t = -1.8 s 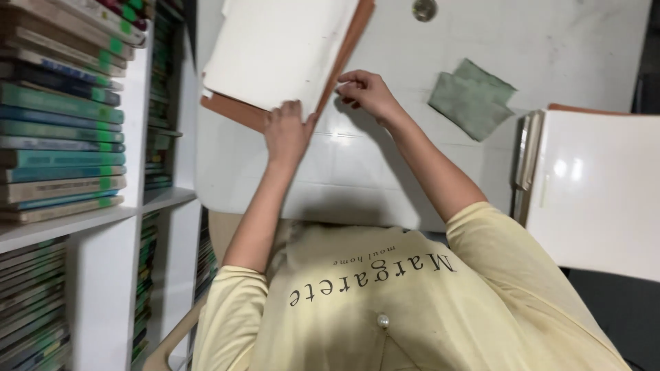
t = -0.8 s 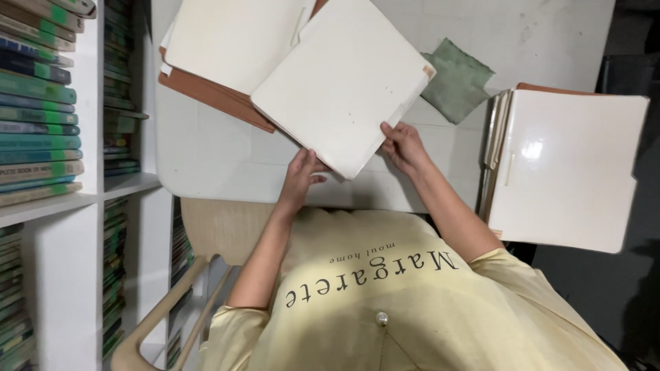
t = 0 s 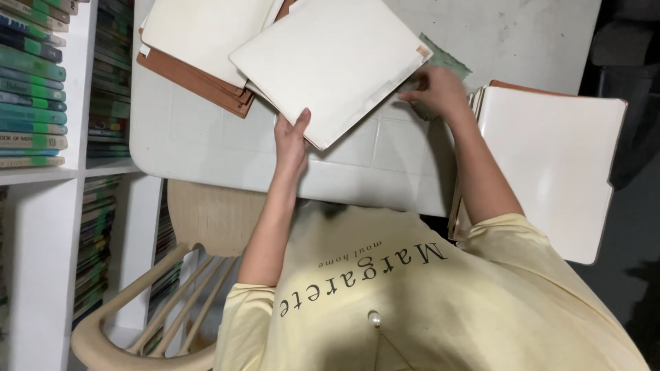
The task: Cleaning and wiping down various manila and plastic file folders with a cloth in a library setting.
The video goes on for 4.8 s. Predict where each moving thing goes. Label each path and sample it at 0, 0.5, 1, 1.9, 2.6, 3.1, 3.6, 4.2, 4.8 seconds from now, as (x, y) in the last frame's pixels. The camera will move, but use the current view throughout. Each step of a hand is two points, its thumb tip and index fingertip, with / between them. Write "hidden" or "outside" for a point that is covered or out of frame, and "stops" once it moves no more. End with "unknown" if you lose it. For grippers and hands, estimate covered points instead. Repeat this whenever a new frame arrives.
glossy cream file folder: (332, 64) (306, 93) (317, 107) (321, 110) (324, 112) (326, 95) (354, 88) (361, 98) (360, 126)
green cleaning cloth: (443, 62) (387, 71) (423, 52) (315, 57) (348, 21) outside (468, 57) (519, 121) (321, 131)
left hand: (306, 113)/(301, 105) (300, 153)/(298, 153) (298, 164)/(304, 166) (307, 175)/(313, 178) (311, 176)/(316, 189) (287, 141)/(294, 154) (401, 84)/(405, 74) (420, 53)/(418, 42) (281, 122)/(283, 114)
right hand: (400, 102)/(413, 83) (376, 93)/(386, 54) (397, 36)/(405, 26) (299, 65)/(302, 38) (335, 28)/outside outside (508, 53)/(485, 32) (564, 122)/(553, 96) (296, 147)/(295, 127)

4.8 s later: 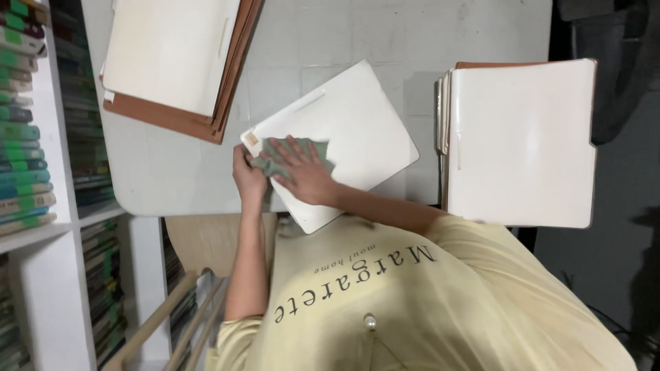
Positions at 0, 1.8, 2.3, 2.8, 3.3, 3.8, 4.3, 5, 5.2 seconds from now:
glossy cream file folder: (333, 144) (196, 124) (306, 108) (306, 117) (301, 124) (310, 126) (349, 124) (336, 118) (324, 124)
green cleaning cloth: (294, 158) (336, 73) (315, 155) (283, 107) (295, 31) outside (420, 150) (320, 122) (336, 96)
left hand: (254, 155)/(255, 146) (160, 215)/(167, 213) (314, 188)/(312, 192) (308, 199)/(313, 193) (307, 201)/(309, 196) (332, 202)/(336, 196) (360, 66)/(349, 33) (273, 134)/(262, 141) (270, 141)/(261, 150)
right hand: (273, 178)/(268, 158) (334, 89)/(332, 69) (322, 166)/(300, 153) (293, 117)/(271, 106) (284, 43)/(281, 19) outside/(348, 3) (419, 159)/(404, 171) (305, 136)/(299, 102) (313, 104)/(321, 85)

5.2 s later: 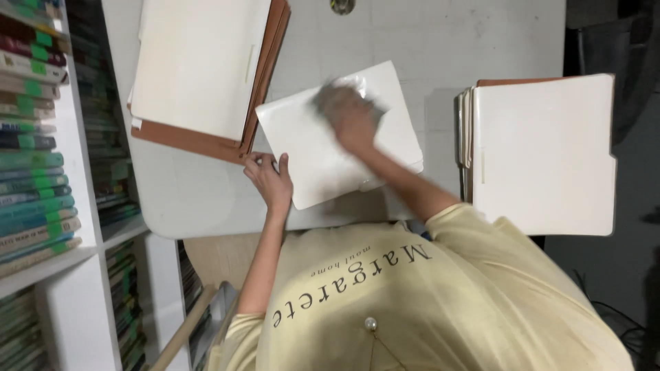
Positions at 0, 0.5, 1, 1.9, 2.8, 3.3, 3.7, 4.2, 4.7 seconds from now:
glossy cream file folder: (338, 134) (318, 134) (162, 77) (489, 142) (529, 145) (529, 147) (533, 148) (533, 142) (524, 144)
green cleaning cloth: (348, 106) (360, 149) (394, 78) stops
left hand: (287, 156)/(279, 165) (267, 162)/(269, 163) (147, 169)/(139, 164) (376, 123)/(377, 90) (433, 121)/(443, 110) (452, 135)/(442, 108) (456, 138)/(445, 109) (450, 142)/(437, 116) (452, 145)/(442, 118)
right hand: (325, 116)/(332, 97) (342, 158)/(346, 132) (363, 92)/(357, 73) (510, 159)/(526, 129) (573, 156)/(585, 126) (579, 163)/(595, 138) (585, 163)/(601, 137) (572, 168)/(596, 135) (568, 174)/(593, 146)

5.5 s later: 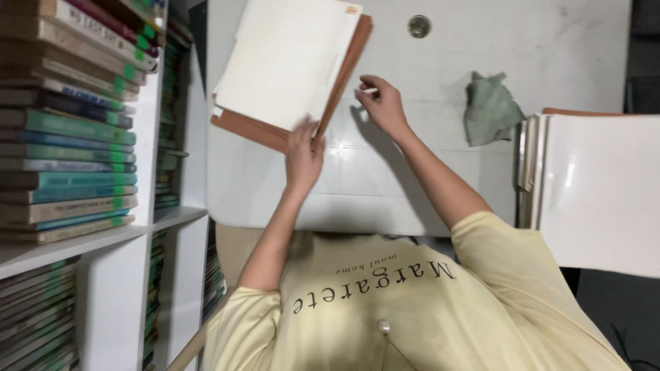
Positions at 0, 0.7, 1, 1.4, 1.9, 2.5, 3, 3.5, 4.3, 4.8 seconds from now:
glossy cream file folder: (289, 62) (285, 68) (317, 125) (349, 151) (356, 165) (355, 182) (345, 173) (345, 162) (362, 153) (345, 173)
green cleaning cloth: (491, 109) (491, 109) (491, 109) (461, 99) (351, 156) (348, 110) (371, 137) (402, 121) (404, 63) (309, 193)
left hand: (331, 145)/(326, 124) (293, 141)/(280, 130) (319, 186)/(313, 179) (332, 202)/(327, 199) (334, 216)/(335, 210) (340, 226)/(347, 221) (335, 219)/(341, 214) (327, 215)/(328, 210) (306, 166)/(263, 139) (317, 215)/(320, 212)
right hand: (360, 94)/(364, 77) (332, 74)/(329, 74) (385, 137)/(388, 143) (434, 88)/(433, 72) (338, 161)/(332, 144) (324, 122)/(333, 118) (358, 146)/(361, 130) (401, 137)/(395, 117) (400, 93)/(395, 69) (302, 207)/(289, 197)

